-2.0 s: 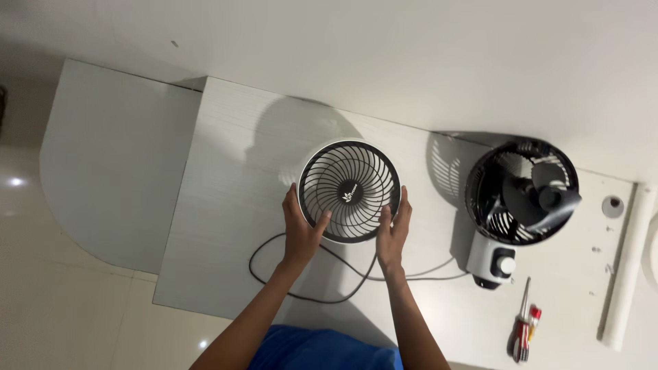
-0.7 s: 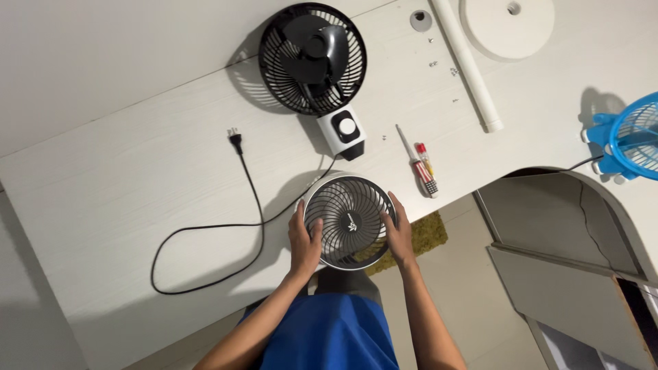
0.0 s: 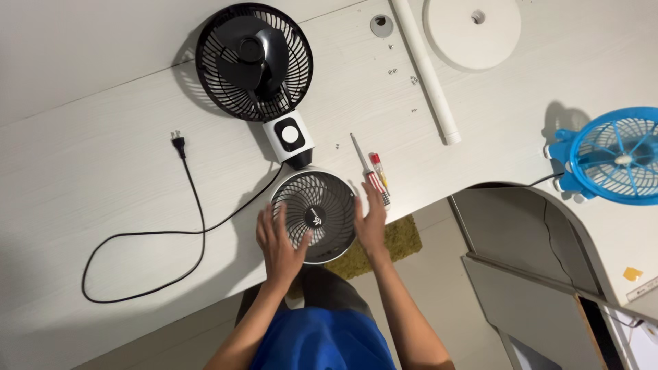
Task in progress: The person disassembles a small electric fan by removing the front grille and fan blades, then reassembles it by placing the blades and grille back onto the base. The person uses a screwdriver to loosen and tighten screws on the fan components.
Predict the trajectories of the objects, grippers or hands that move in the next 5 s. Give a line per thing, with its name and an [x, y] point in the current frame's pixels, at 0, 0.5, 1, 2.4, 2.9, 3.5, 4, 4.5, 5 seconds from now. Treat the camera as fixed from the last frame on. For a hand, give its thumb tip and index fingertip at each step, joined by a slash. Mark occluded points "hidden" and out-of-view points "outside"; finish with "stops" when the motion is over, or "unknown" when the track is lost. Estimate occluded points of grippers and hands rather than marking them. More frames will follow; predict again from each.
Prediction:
round black fan grille with white rim: [314, 216] [310, 211] [311, 211] [295, 215] stops
small red and yellow screwdriver: [378, 168] [375, 161] [387, 183] hidden hidden hidden hidden hidden hidden
left hand: [311, 232]/[282, 204] [356, 226]/[340, 188] [354, 225]/[341, 187] [331, 241]/[334, 203] stops
right hand: [357, 197]/[362, 183] [377, 171]/[382, 166] [381, 186]/[382, 182] [338, 210]/[339, 209] [340, 206]/[346, 207] [343, 205]/[348, 206] [344, 206]/[354, 208] [344, 205]/[354, 209] [338, 207]/[348, 207]

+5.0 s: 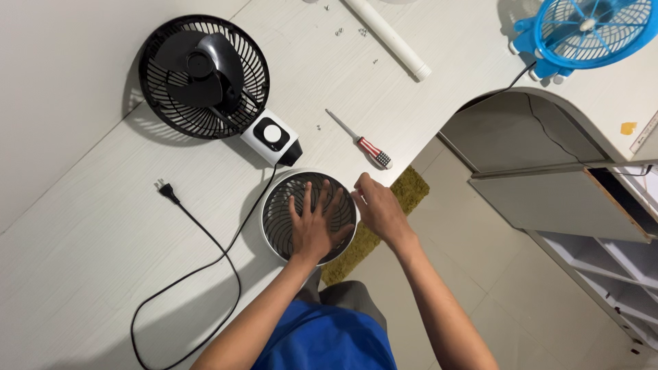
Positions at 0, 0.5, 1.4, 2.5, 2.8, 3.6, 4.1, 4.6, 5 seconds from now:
right hand: [349, 192]/[358, 188] [351, 195]/[364, 187] [363, 196]/[365, 182] [356, 195]/[354, 184] [364, 192]/[359, 179] [364, 193]/[360, 181] [366, 197]/[362, 186] [367, 201]/[363, 188] [362, 202]/[358, 193]

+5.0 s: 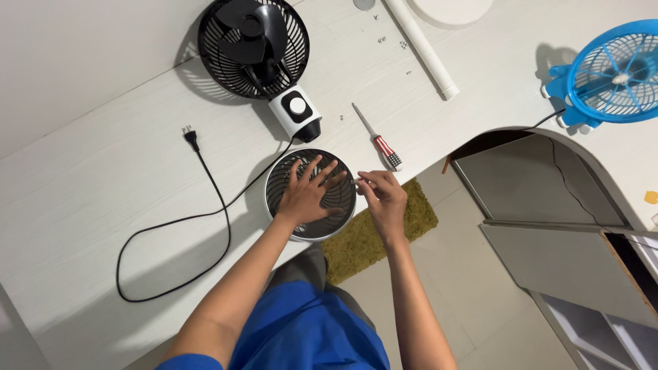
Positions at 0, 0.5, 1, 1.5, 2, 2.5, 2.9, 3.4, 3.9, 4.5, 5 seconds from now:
small red and yellow screwdriver: [361, 181] [363, 177] [365, 173] [364, 172] [363, 172] [363, 169] [362, 165] [364, 167] stops
right hand: [360, 182]/[358, 173] [361, 178]/[358, 170] [368, 175]/[364, 165] [365, 172]/[364, 161] [362, 173]/[361, 162] [362, 170]/[362, 161] [364, 168]/[362, 156] [363, 169]/[363, 159] [364, 169]/[366, 156] [365, 169]/[368, 158] [359, 172]/[359, 162]

